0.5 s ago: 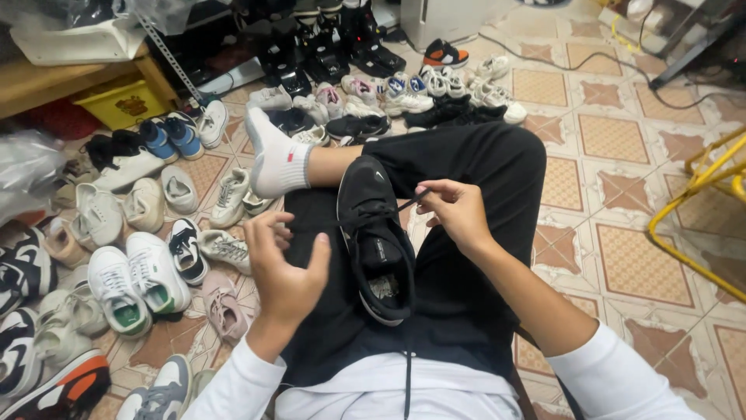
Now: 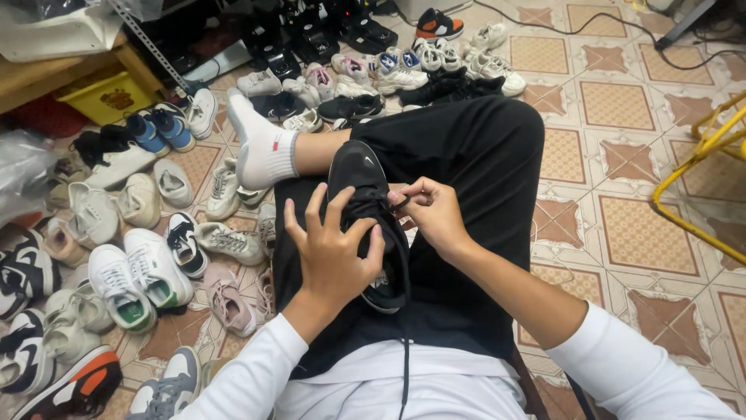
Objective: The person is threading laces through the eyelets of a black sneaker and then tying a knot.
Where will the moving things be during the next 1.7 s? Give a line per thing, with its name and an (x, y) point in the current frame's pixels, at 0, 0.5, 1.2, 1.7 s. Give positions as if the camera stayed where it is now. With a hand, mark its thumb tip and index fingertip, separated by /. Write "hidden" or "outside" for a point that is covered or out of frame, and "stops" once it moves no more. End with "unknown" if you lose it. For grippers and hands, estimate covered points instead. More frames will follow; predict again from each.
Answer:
right hand: (386, 195)/(395, 195) (382, 195)/(394, 196) (370, 206)/(381, 206) (375, 206)/(385, 213)

